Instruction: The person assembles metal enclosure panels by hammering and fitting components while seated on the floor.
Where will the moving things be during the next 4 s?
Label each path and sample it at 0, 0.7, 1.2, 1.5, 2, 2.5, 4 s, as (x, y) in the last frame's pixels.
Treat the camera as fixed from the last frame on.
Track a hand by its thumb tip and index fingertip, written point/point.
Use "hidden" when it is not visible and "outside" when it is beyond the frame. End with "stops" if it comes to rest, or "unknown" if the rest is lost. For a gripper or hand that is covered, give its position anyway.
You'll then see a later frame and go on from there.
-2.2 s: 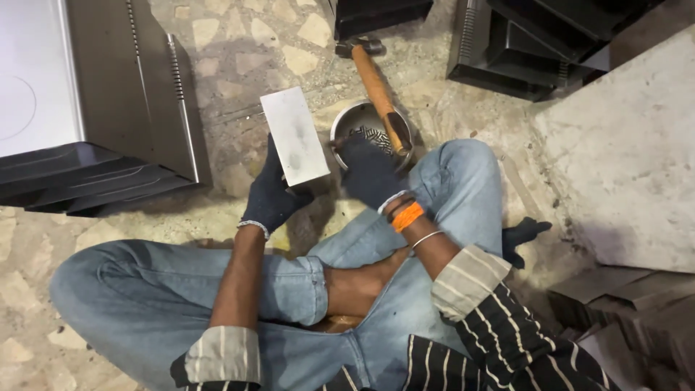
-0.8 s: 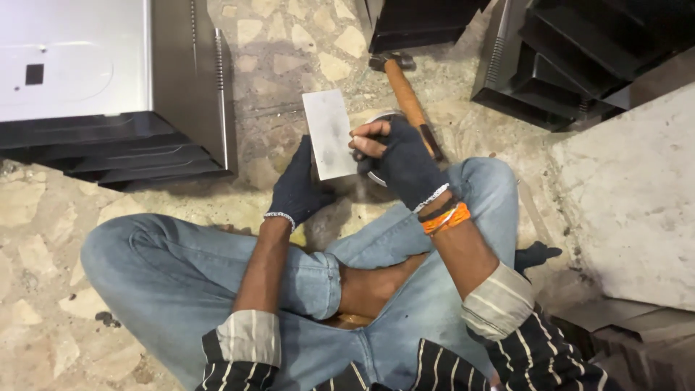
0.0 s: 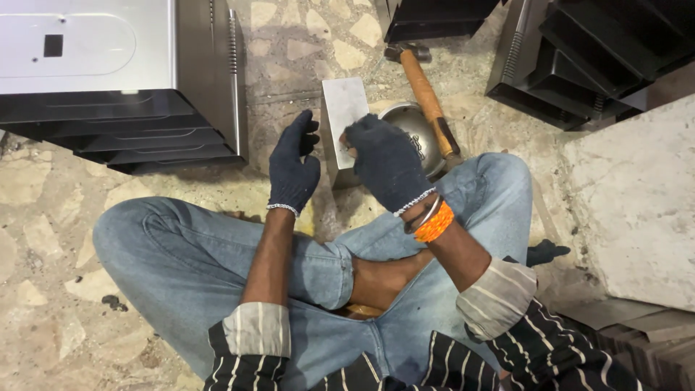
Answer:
vented metal enclosure panel: hidden hidden hidden hidden outside outside (378, 28)
small metal screw: (358, 137) (348, 148) (348, 148) (348, 148) (348, 148) (348, 148) hidden
small metal screw: hidden (373, 126) (359, 116) (359, 116) (357, 123) (357, 123) hidden
left hand: (307, 157)/(309, 112) (307, 150)/(306, 110) (309, 146)/(306, 107) (308, 146)/(308, 108) (300, 116)/(292, 85) outside (281, 107)/(286, 96)
right hand: (354, 156)/(346, 143) (372, 129)/(383, 119) (365, 124)/(356, 98) (366, 123)/(357, 97) (414, 104)/(417, 99) outside (439, 111)/(458, 67)

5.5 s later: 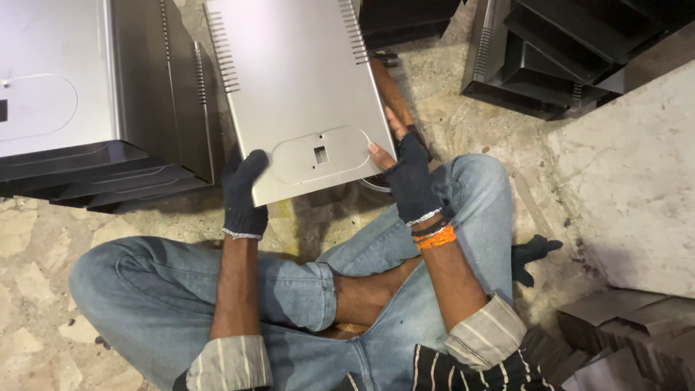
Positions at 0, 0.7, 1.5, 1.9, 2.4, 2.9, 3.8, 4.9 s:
wooden-handled hammer: (392, 96) (392, 96) (392, 96) (392, 96) (392, 96) (390, 103) (351, 222) (351, 234)
vented metal enclosure panel: (302, 89) (301, 89) (304, 94) (305, 95) (303, 97) (303, 108) (291, 123) (292, 126)
left hand: (262, 157)/(256, 140) (261, 156)/(256, 138) (263, 156)/(259, 138) (264, 158)/(263, 142) (264, 157)/(263, 146) (265, 163)/(260, 144) (263, 171)/(259, 150) (264, 170)/(261, 151)
right hand: (369, 147)/(385, 108) (370, 146)/(388, 107) (373, 149)/(388, 113) (373, 149)/(388, 114) (374, 148)/(387, 115) (402, 115)/(408, 112) (361, 252)/(378, 222) (358, 259)/(378, 241)

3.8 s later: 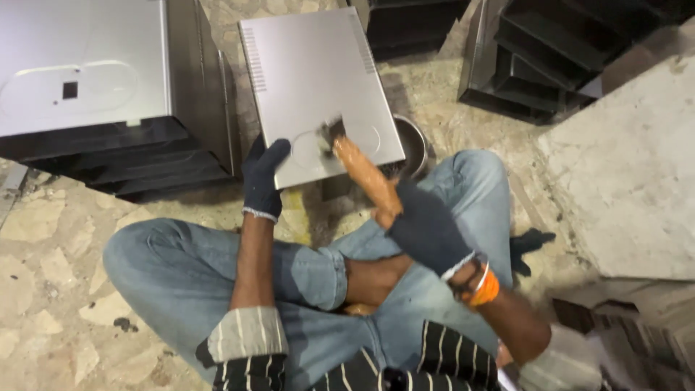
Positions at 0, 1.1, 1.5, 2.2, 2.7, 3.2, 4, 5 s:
wooden-handled hammer: (371, 182) (373, 190) (551, 88) (386, 146) (418, 84) (404, 99) stops
vented metal enclosure panel: (317, 93) (317, 95) (320, 97) (320, 96) (323, 94) (326, 96) outside (70, 22)
left hand: (285, 144)/(280, 127) (286, 144)/(281, 128) (286, 147)/(281, 130) (287, 144)/(284, 129) (286, 144)/(283, 128) (283, 146)/(284, 138) (304, 96)/(297, 69) outside
right hand: (379, 213)/(394, 186) (376, 219)/(393, 206) (437, 140)/(461, 113) (385, 170)/(414, 156) (415, 102)/(430, 89) (398, 103)/(397, 112) (326, 54)/(332, 37) (127, 118)/(176, 10)

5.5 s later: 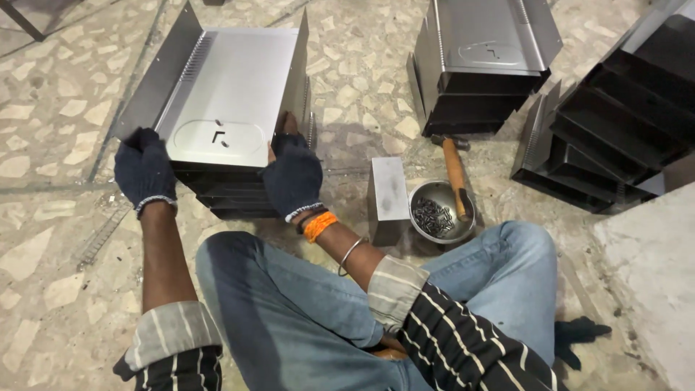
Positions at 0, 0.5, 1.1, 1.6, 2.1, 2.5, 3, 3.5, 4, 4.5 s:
vented metal enclosure panel: (230, 96) (237, 111) stops
left hand: (148, 131)/(142, 132) (347, 206)/(344, 202) (400, 255)/(380, 195) (400, 246)/(376, 193) (399, 246)/(375, 192) (394, 235)/(370, 188) stops
right hand: (268, 146)/(291, 112) (428, 173)/(432, 170) (429, 226)/(429, 222) (428, 220)/(428, 218) (428, 206)/(427, 209) (394, 226)/(390, 218) (392, 217)/(398, 211) (394, 216)/(396, 214) (384, 225)/(389, 216) (406, 212)/(410, 204)

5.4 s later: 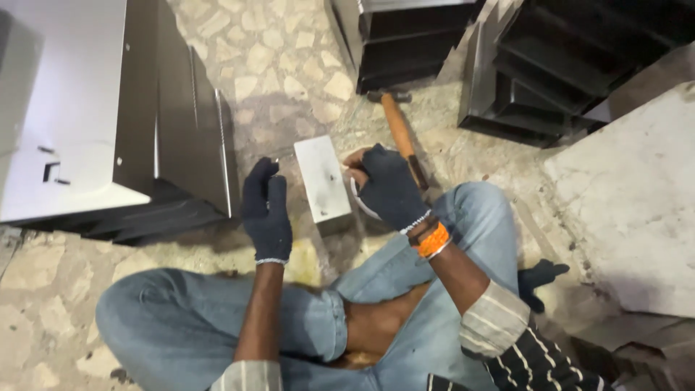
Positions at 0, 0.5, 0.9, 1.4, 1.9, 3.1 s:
vented metal enclosure panel: (418, 3) (418, 3) outside outside outside (369, 139)
left hand: (277, 180)/(270, 163) (368, 90)/(348, 68) (339, 54)/(343, 54) (308, 45)/(329, 54) (314, 60)/(338, 59) (244, 180)/(248, 168)
right hand: (349, 172)/(349, 164) (388, 52)/(403, 20) outside outside (346, 81)/(349, 75) (422, 180)/(410, 152)

